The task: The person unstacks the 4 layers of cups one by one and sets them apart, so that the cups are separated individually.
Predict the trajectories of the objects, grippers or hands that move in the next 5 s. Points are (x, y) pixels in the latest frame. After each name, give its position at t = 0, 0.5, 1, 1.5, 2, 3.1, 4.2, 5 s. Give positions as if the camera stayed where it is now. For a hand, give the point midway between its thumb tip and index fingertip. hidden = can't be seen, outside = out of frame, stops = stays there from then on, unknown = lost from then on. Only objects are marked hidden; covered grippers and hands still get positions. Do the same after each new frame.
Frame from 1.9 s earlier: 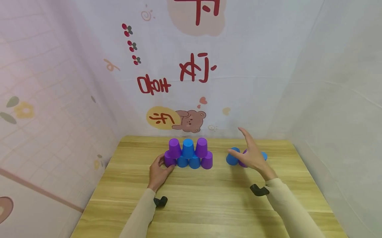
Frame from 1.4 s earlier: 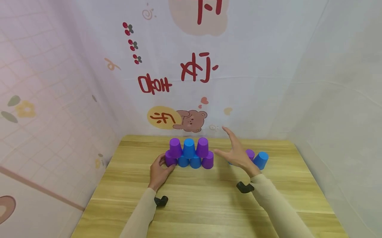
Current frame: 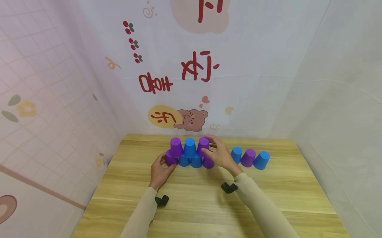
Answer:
purple plastic cup: (204, 146) (204, 146) (205, 144) (207, 141) (217, 141) (254, 142) (282, 150) (279, 160)
right hand: (203, 144) (203, 144) (205, 141) (206, 138) (218, 138) (258, 139) (288, 147) (284, 157)

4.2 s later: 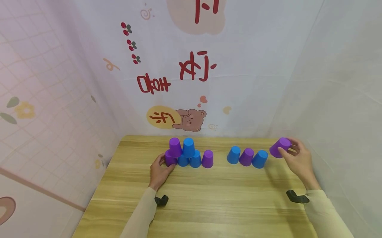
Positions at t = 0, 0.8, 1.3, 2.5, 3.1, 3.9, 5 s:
purple plastic cup: (280, 147) (277, 158) (274, 162) stops
right hand: (285, 145) (281, 155) (278, 159) (277, 160) (279, 158) (276, 150) (248, 142)

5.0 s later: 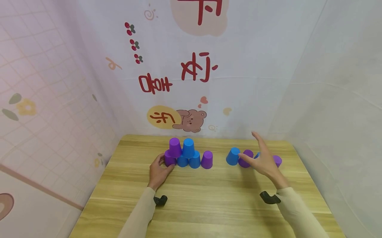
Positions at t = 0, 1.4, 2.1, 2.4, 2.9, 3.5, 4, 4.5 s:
blue plastic cup: (189, 148) (189, 148) (189, 148) (189, 148) (189, 146) (188, 147) (190, 143) (190, 139)
right hand: (248, 143) (198, 143) (188, 142) (188, 142) (186, 144) (186, 144) (188, 139) (188, 135)

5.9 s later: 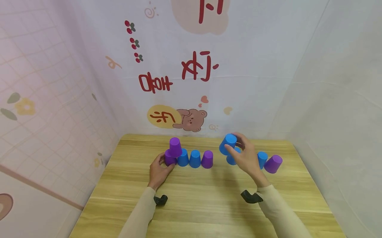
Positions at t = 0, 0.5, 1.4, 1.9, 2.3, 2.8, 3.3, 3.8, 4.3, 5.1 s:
blue plastic cup: (228, 144) (244, 146) (241, 156) (238, 164) (236, 166) stops
right hand: (229, 141) (246, 142) (242, 153) (239, 161) (238, 163) (237, 164) (237, 164) (237, 164) (237, 162) (240, 157)

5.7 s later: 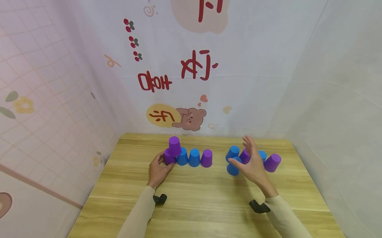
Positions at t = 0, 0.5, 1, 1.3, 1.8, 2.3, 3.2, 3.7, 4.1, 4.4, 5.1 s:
purple plastic cup: (174, 146) (174, 146) (174, 146) (174, 146) (174, 146) (174, 146) (174, 145) (175, 145) (175, 144) (176, 140) (187, 139)
right hand: (238, 148) (223, 145) (206, 141) (197, 141) (180, 142) (174, 142) (172, 141) (172, 142) (174, 140) (175, 136) (186, 136)

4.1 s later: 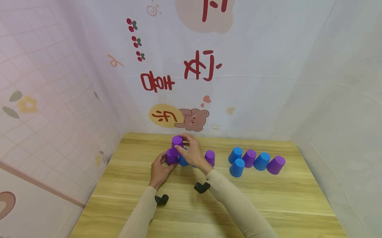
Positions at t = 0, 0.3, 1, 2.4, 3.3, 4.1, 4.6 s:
purple plastic cup: (177, 144) (178, 141) (189, 140) (234, 142) (262, 154) (254, 166) (251, 169)
right hand: (176, 141) (177, 137) (189, 137) (238, 138) (268, 151) (259, 164) (257, 167)

